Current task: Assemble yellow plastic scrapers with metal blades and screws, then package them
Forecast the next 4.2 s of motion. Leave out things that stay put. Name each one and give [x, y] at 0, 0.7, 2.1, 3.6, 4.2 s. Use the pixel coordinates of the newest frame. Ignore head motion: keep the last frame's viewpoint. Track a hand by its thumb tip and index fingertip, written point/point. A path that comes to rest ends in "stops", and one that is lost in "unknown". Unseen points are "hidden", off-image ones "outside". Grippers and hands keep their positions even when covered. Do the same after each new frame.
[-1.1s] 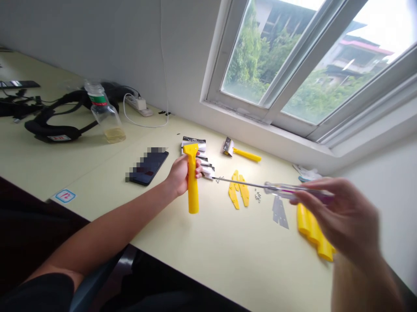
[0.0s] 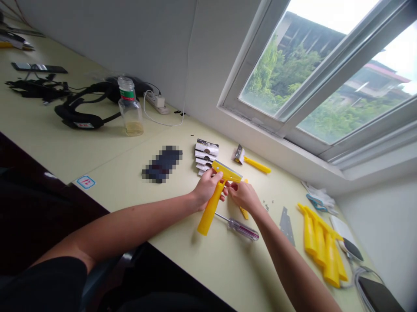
yellow scraper with fitted blade: [215, 197] [215, 204] [227, 205] [226, 205] [223, 193]
left hand: [224, 172]/[224, 174] [232, 180]/[228, 182] [245, 197]/[241, 184] [239, 194]/[241, 185] [234, 184]/[235, 169]
right hand: [228, 186]/[231, 193] [237, 186]/[236, 190] [277, 202]/[273, 198] [249, 186]/[249, 184] [242, 227]/[239, 212]

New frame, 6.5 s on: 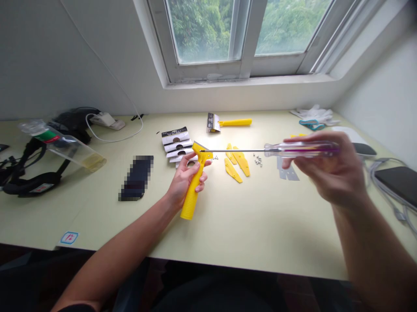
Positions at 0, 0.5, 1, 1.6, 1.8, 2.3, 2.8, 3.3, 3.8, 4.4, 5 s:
yellow scraper with fitted blade: [195, 180] [194, 182] [194, 182] [196, 184] [197, 184] [197, 184] [195, 182] [198, 180] [195, 180] [228, 128] [227, 133]
screwdriver with clear purple handle: [270, 151] [267, 148] [267, 152] [269, 152] [267, 153] [270, 153] [266, 153] [267, 151] [272, 151] [253, 192] [237, 206]
left hand: [203, 165]/[198, 155] [204, 165]/[198, 156] [203, 165]/[198, 156] [206, 165]/[199, 153] [205, 165]/[199, 153] [207, 166]/[201, 154] [206, 164]/[199, 152] [205, 164]/[198, 154] [204, 163]/[200, 152] [226, 113]/[225, 113] [224, 123]/[223, 120]
right hand: [294, 161]/[309, 143] [299, 150]/[304, 131] [302, 153]/[308, 139] [299, 149]/[304, 138] [297, 150]/[295, 139] [300, 150]/[304, 135] [294, 156]/[299, 142] [286, 159]/[288, 145] [300, 155]/[302, 143] [266, 170]/[267, 173] [251, 203]/[253, 195]

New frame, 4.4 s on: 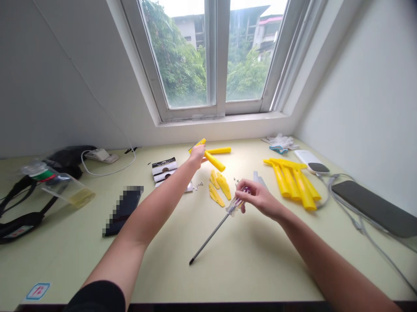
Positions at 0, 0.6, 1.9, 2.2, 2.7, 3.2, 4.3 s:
yellow scraper with fitted blade: [210, 157] [209, 161] [133, 183] [160, 187] [166, 190] [175, 171] [205, 193]
screwdriver with clear purple handle: [228, 213] [219, 230] stops
black and white cardboard sleeve: [190, 187] [190, 187] [184, 183] [174, 186] [182, 192] [190, 175] [194, 193]
left hand: [206, 145]/[207, 145] [205, 154]/[204, 151] [133, 174]/[133, 175] [156, 177]/[159, 178] [163, 178]/[166, 180] [160, 185]/[154, 172] [179, 188]/[169, 173]
right hand: [236, 193]/[240, 195] [231, 225]/[233, 218] [197, 190]/[190, 166] [185, 195]/[177, 178] [182, 201]/[179, 188] [189, 183]/[190, 181] [197, 200]/[194, 188]

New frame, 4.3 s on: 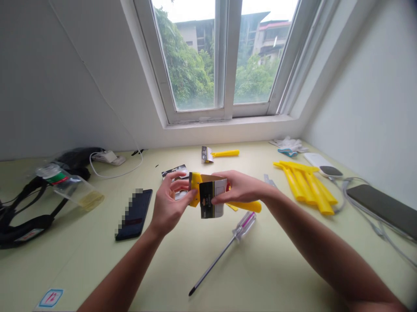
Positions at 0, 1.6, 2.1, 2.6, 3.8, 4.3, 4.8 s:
yellow scraper with fitted blade: [225, 197] [227, 156] stops
black and white cardboard sleeve: [212, 197] [212, 156] stops
yellow scraper handle: [317, 191] [317, 191] [315, 188] [301, 165] [206, 209] [207, 208] [210, 211]
left hand: [196, 191]/[185, 176] [211, 156]/[208, 157] [205, 153]/[203, 153] [212, 184]/[215, 184] [212, 208]/[216, 207] [212, 209]/[216, 208] [214, 211]/[218, 210]

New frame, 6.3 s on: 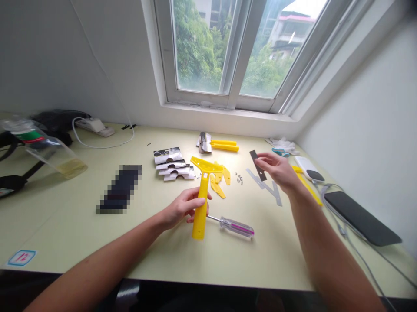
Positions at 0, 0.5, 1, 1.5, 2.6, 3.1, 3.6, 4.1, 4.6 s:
yellow scraper handle: [202, 198] [207, 205] [208, 210] [203, 204] [203, 202] [204, 202] [206, 206] [206, 207] [204, 203]
flat metal blade: [258, 166] [218, 168] [219, 174] [212, 168] [210, 168] [208, 167] [205, 167] [202, 166] [201, 166]
yellow plastic clamp plate: [225, 174] [225, 174] [225, 174] [225, 174] [243, 162] [211, 169] [211, 172] [214, 172] [210, 170]
left hand: [207, 200]/[211, 200] [213, 212]/[216, 210] [213, 221]/[218, 209] [208, 208]/[213, 200] [207, 206]/[212, 198] [209, 207]/[212, 199] [211, 212]/[215, 203] [210, 211]/[215, 202] [209, 208]/[214, 200]
right hand: [255, 160]/[253, 158] [212, 166]/[211, 161] [213, 171]/[213, 173] [225, 159]/[220, 159] [242, 162]/[243, 160] [213, 168]/[216, 170] [213, 170]/[219, 171] [212, 172]/[217, 170] [213, 170]/[212, 169]

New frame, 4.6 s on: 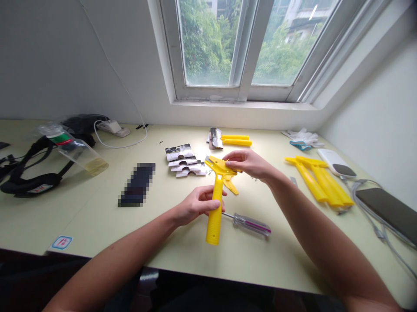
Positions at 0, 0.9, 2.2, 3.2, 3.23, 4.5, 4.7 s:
yellow scraper handle: [216, 199] [217, 200] [219, 205] [221, 208] stops
flat metal blade: [212, 161] [222, 164] [224, 169] [231, 173] [231, 173] [235, 174] [237, 175]
yellow plastic clamp plate: [222, 166] [236, 153] [228, 155] [228, 163] [228, 163] [241, 165] [243, 166]
left hand: [221, 204]/[226, 196] [222, 204]/[226, 196] [225, 209]/[229, 200] [225, 217]/[231, 207] [225, 218]/[231, 208] [225, 221]/[234, 210] [227, 222]/[236, 211]
right hand: [224, 165]/[223, 165] [236, 150]/[233, 144] [224, 163]/[225, 160] [226, 167]/[229, 170] [227, 167]/[229, 170] [232, 170]/[234, 172] [234, 171]/[237, 174]

